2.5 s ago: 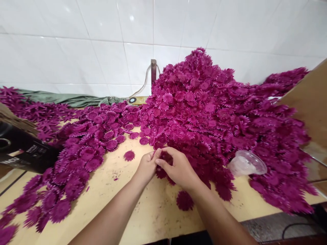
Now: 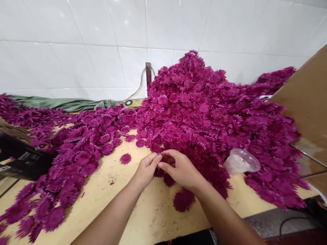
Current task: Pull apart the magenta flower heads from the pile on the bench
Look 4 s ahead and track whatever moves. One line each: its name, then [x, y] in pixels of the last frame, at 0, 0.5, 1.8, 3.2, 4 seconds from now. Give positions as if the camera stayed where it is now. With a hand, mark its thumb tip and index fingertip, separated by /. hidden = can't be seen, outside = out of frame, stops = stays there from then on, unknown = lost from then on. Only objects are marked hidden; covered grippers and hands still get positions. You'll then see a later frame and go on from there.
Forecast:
left hand: [165, 155]/[157, 167] [161, 154]/[158, 165] [168, 160]/[166, 165] [164, 158]/[164, 155] [164, 156]/[161, 147]
right hand: [162, 162]/[161, 155] [168, 150]/[168, 154] [182, 141]/[180, 142] [168, 156]/[168, 162] [168, 140]/[179, 151]

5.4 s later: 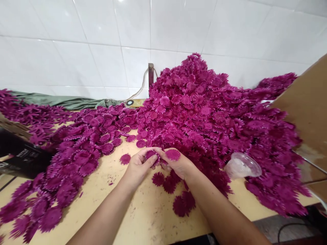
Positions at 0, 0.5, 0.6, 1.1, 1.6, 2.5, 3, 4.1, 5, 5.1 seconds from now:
stack of magenta flower heads: [151, 156] [145, 152] [138, 149] [147, 155] [139, 149] [149, 152] [147, 153] [148, 152] [152, 155] [151, 154]
magenta flower head: [173, 154] [177, 151] [190, 143] [185, 147] hidden hidden hidden hidden hidden hidden
magenta flower head: hidden hidden hidden hidden hidden hidden hidden [159, 155] [183, 127] hidden
left hand: [160, 156]/[158, 149] [153, 149]/[149, 152] [149, 148]/[145, 150] [156, 155]/[155, 149] [148, 147]/[144, 148] [156, 152]/[151, 151] [157, 152]/[152, 150] [156, 151]/[154, 148] [159, 153]/[157, 158] [159, 152]/[155, 160]
right hand: [154, 150]/[162, 160] [164, 141]/[171, 157] [171, 135]/[179, 151] [163, 146]/[165, 145] [162, 146]/[167, 151] [150, 156]/[149, 150] [149, 158]/[152, 153] [154, 155]/[153, 149] [184, 130]/[182, 126] [182, 132]/[183, 123]

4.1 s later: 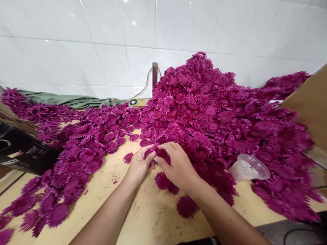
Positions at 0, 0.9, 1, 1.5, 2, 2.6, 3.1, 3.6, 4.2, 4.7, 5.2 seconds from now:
stack of magenta flower heads: [152, 152] [156, 155] [156, 154] [158, 153] [158, 153] [158, 158] [155, 154] [160, 153] [161, 158] [159, 157] [160, 155]
magenta flower head: [163, 155] [188, 127] hidden hidden hidden hidden hidden hidden hidden hidden hidden
left hand: [160, 151]/[158, 147] [164, 153]/[161, 157] [164, 152]/[160, 159] [166, 154]/[160, 163] [165, 154]/[156, 165] [166, 156]/[161, 165] [162, 152]/[153, 165] [163, 151]/[160, 158] [163, 156]/[158, 163] [163, 151]/[155, 161] [166, 156]/[161, 161]
right hand: [159, 155]/[157, 149] [189, 130]/[187, 126] [187, 132]/[188, 123] [164, 147]/[163, 152] [169, 146]/[167, 141] [179, 134]/[178, 138] [158, 158]/[156, 152] [165, 150]/[164, 153] [194, 129]/[197, 128] [170, 149]/[165, 142] [171, 145]/[169, 149]

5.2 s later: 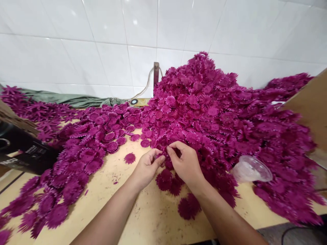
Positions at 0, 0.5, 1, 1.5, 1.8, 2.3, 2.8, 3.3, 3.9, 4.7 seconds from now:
left hand: [168, 157]/[163, 162] [167, 160]/[165, 157] [167, 157]/[157, 164] [166, 156]/[160, 161] [167, 158]/[162, 161] [167, 155]/[156, 165] [167, 154]/[161, 160] [161, 150]/[156, 162] [166, 156]/[163, 155] [164, 156]/[166, 151]
right hand: [173, 145]/[170, 150] [180, 143]/[179, 136] [162, 161]/[160, 156] [191, 136]/[189, 138] [188, 139]/[187, 134] [164, 157]/[164, 160] [192, 137]/[189, 133] [159, 159]/[159, 162] [180, 145]/[182, 140] [167, 154]/[173, 161]

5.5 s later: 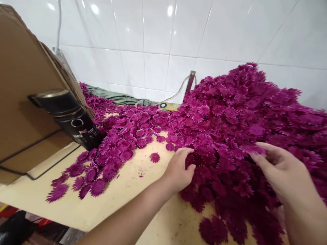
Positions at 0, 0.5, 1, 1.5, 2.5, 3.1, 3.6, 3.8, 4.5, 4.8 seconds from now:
magenta flower head: [252, 150] [243, 155] hidden hidden hidden hidden hidden hidden hidden hidden
stack of magenta flower heads: hidden [144, 142] [187, 165] [208, 177] [223, 190] [232, 194] [256, 239] outside [320, 210] [275, 188]
left hand: [191, 165]/[194, 154] [142, 140]/[145, 141] [182, 155]/[183, 161] [205, 172]/[200, 181] [221, 191]/[230, 186] [223, 179]/[222, 184] [193, 142]/[191, 142] [205, 159]/[199, 152] [214, 176]/[212, 176] [229, 187]/[229, 180]
right hand: [248, 153]/[249, 148] [249, 170]/[241, 164] [198, 170]/[193, 164] [212, 177]/[207, 179] [234, 185]/[229, 199] [235, 195]/[236, 207] [255, 226]/[250, 226] [323, 226]/[311, 219] [322, 212]/[314, 209] [275, 190]/[268, 185]

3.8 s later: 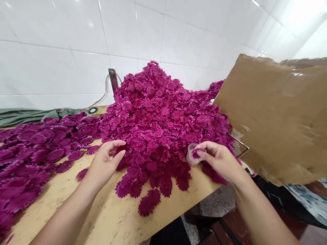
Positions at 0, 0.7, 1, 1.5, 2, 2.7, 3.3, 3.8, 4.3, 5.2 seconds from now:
stack of magenta flower heads: [197, 153] [198, 146] [175, 146] [148, 158] [147, 155] [142, 154] [140, 156] [140, 151] hidden hidden
left hand: [126, 150]/[124, 146] [138, 160]/[141, 161] [150, 162]/[153, 156] [153, 159]/[153, 150] [142, 158]/[147, 154] [138, 150]/[138, 154] [138, 152]/[136, 158] [135, 148]/[129, 156] unknown
right hand: [193, 155]/[191, 154] [199, 147]/[196, 148] [175, 148]/[172, 147] [149, 147]/[155, 157] [148, 158]/[144, 151] [145, 157]/[141, 151] [145, 159]/[141, 152] [145, 153]/[141, 148] [163, 141]/[159, 147] [137, 153]/[136, 161]

